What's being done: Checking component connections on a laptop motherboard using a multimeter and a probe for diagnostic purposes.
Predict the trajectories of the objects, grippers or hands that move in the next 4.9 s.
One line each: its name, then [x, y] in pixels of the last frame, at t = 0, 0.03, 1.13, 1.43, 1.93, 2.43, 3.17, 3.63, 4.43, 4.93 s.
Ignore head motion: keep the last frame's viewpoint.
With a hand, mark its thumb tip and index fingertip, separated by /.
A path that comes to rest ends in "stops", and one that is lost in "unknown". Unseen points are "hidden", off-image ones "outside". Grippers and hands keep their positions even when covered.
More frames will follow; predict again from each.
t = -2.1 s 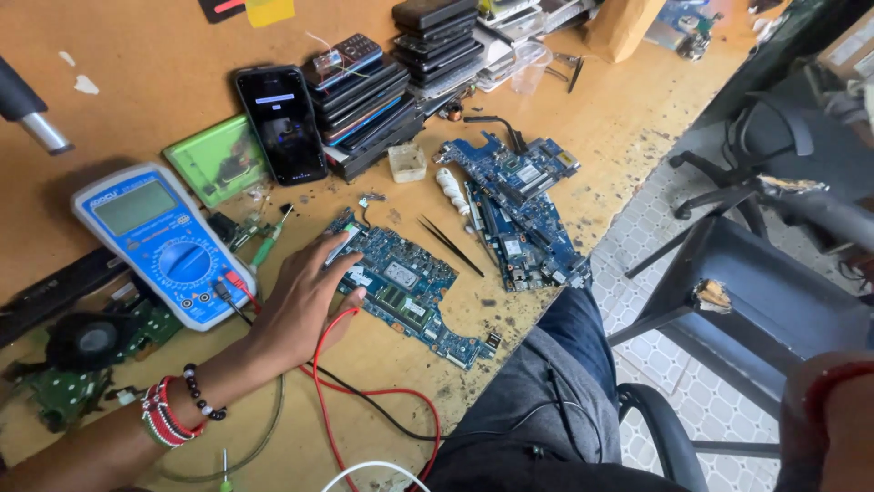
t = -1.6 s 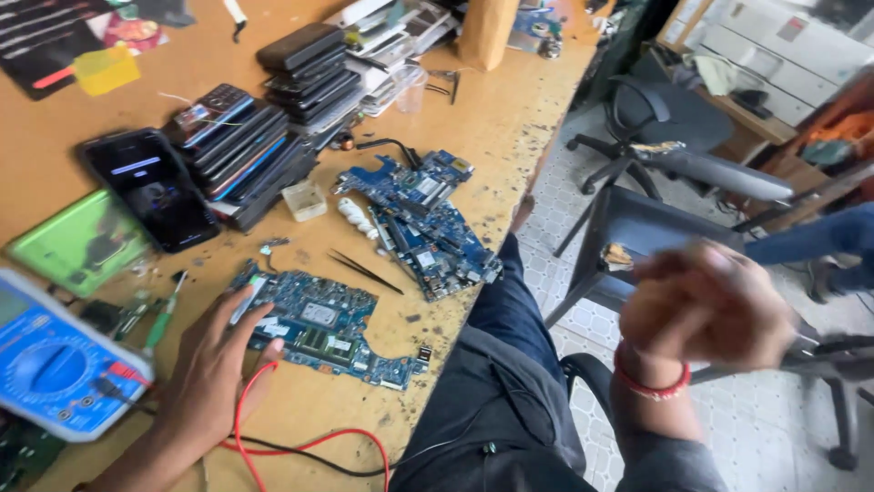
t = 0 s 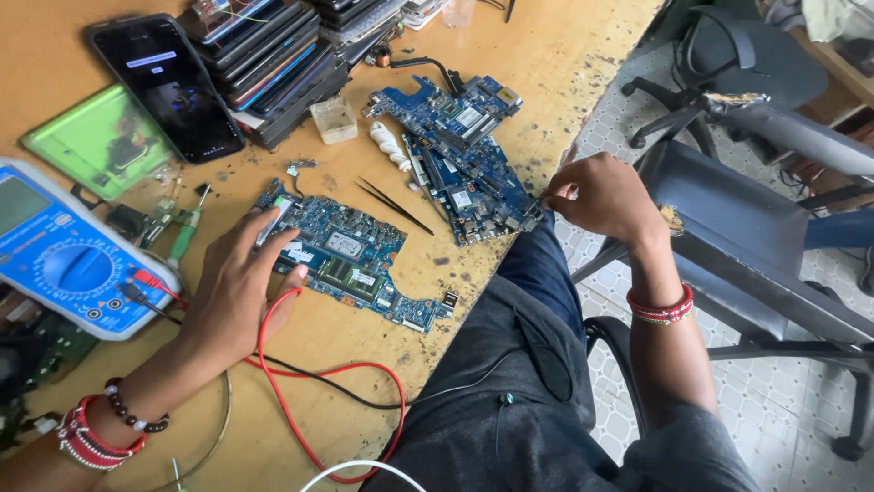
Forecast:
stack of blue laptop motherboards: [457, 150] [457, 150] [448, 148] [449, 148] [453, 144] [463, 139] [463, 136] [469, 132] [489, 136] [496, 141]
right hand: [546, 200]/[539, 200] [544, 202]/[540, 199] [458, 266]/[448, 229] [453, 247]/[448, 238] [461, 247]/[452, 235] [494, 235]/[487, 233] [483, 225]/[484, 159] [500, 211]/[502, 149] [518, 213]/[513, 144] [559, 161]/[575, 153]

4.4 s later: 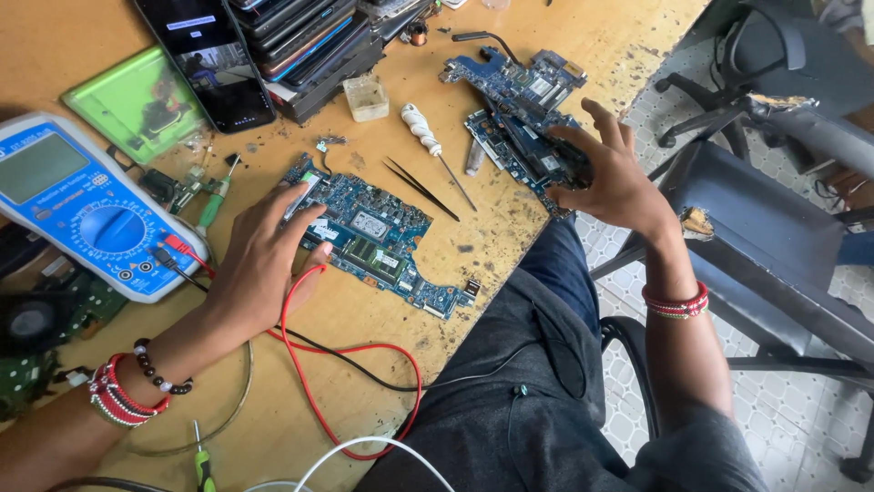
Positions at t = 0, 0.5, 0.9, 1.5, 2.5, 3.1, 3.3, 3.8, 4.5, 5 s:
stack of blue laptop motherboards: [524, 123] [529, 128] [529, 132] [534, 130] [577, 96] [513, 117] [515, 115] [528, 131] [521, 143] [517, 138]
right hand: [548, 204]/[549, 132] [594, 153]/[611, 146] [589, 162]/[596, 150] [586, 139]/[580, 141] [612, 129]/[611, 134] [548, 152]/[555, 160] [555, 146]/[565, 154] [574, 164]/[569, 166] [559, 181]/[570, 160] [460, 239]/[451, 211]

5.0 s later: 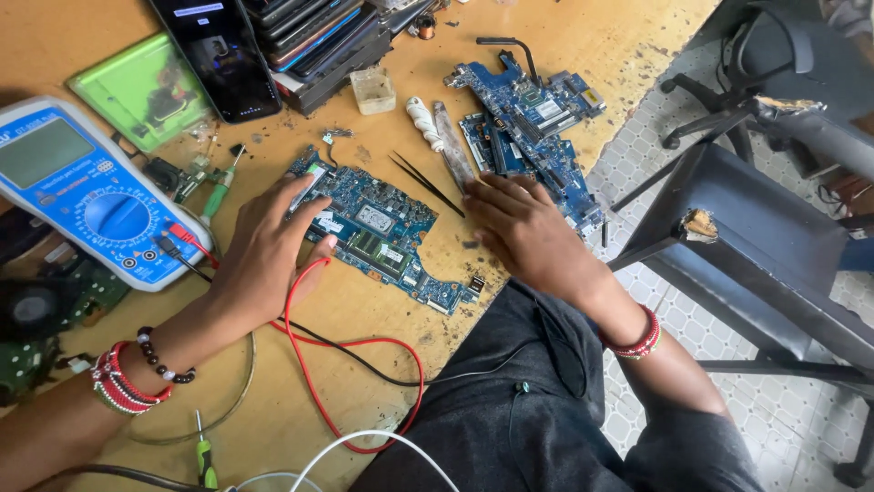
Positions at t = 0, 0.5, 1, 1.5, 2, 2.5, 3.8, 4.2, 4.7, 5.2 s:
flat metal blade: [453, 148] [457, 152] [465, 162] [476, 154] [516, 142] [484, 162] [456, 155] stops
black tweezers: [427, 184] [427, 184] [427, 184] [427, 184] [427, 184] [427, 184] [427, 184] [427, 184] [445, 203] [450, 212]
right hand: [470, 233]/[460, 205] [473, 228]/[463, 211] [476, 220]/[485, 210] [499, 200]/[495, 194] [578, 153]/[561, 152] [525, 185]/[516, 179] [462, 235]/[462, 203] [453, 245]/[451, 217] [463, 234]/[467, 226] [471, 230]/[463, 218]

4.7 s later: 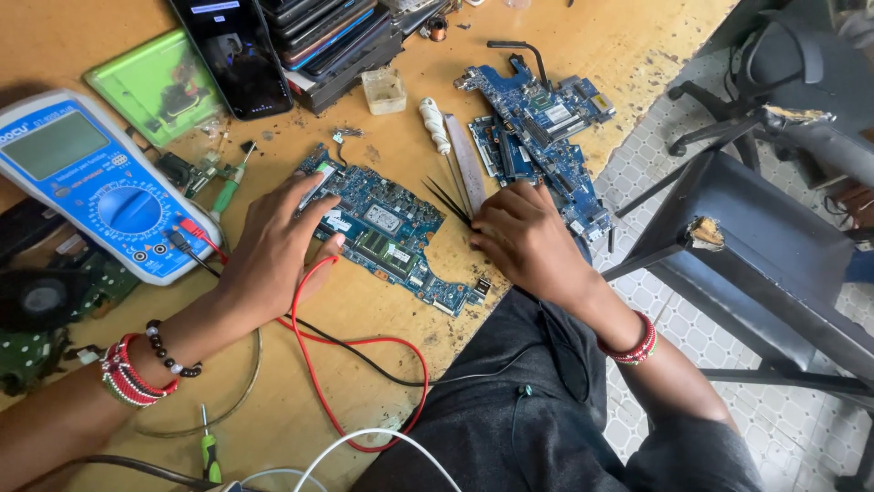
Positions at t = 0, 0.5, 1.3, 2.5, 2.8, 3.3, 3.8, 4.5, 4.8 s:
black tweezers: [451, 204] [455, 213] [455, 214] [454, 212] [474, 205] [521, 207] [513, 205] stops
right hand: [468, 235]/[473, 227] [477, 231]/[469, 219] [474, 227]/[464, 206] [475, 227]/[488, 227] [502, 204]/[504, 204] [533, 194]/[534, 189] [515, 198]/[529, 157] [515, 201]/[529, 189] [517, 198]/[532, 185]

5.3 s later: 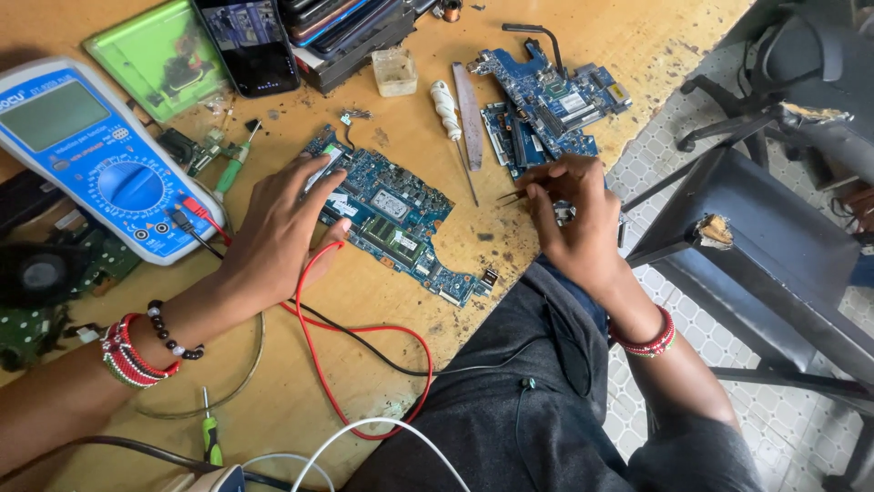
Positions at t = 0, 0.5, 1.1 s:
right hand: [534, 186]/[551, 167] [522, 190]/[559, 154] [513, 196]/[532, 173]

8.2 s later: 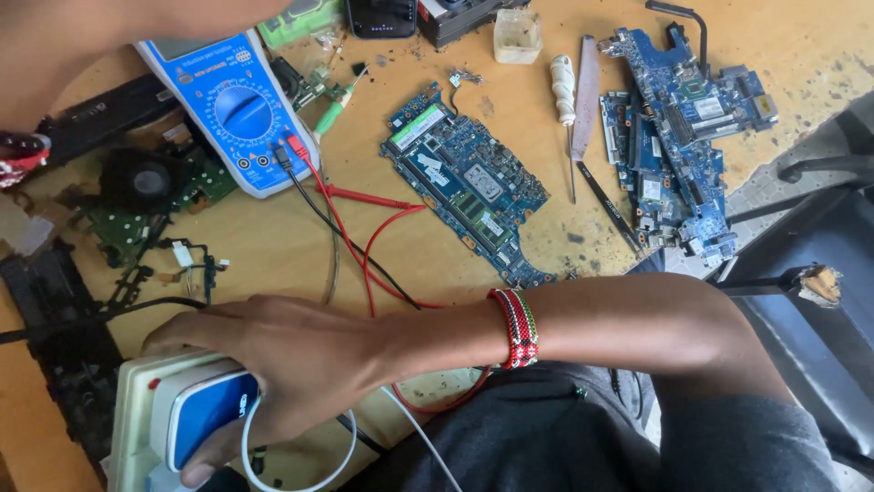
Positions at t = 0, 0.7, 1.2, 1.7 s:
power strip with blue and white charger: [184, 417] [218, 389] [233, 388] [235, 390]
right hand: [201, 470]/[152, 344] [216, 398]/[190, 305] [234, 404]/[206, 310] [326, 388]/[231, 331]

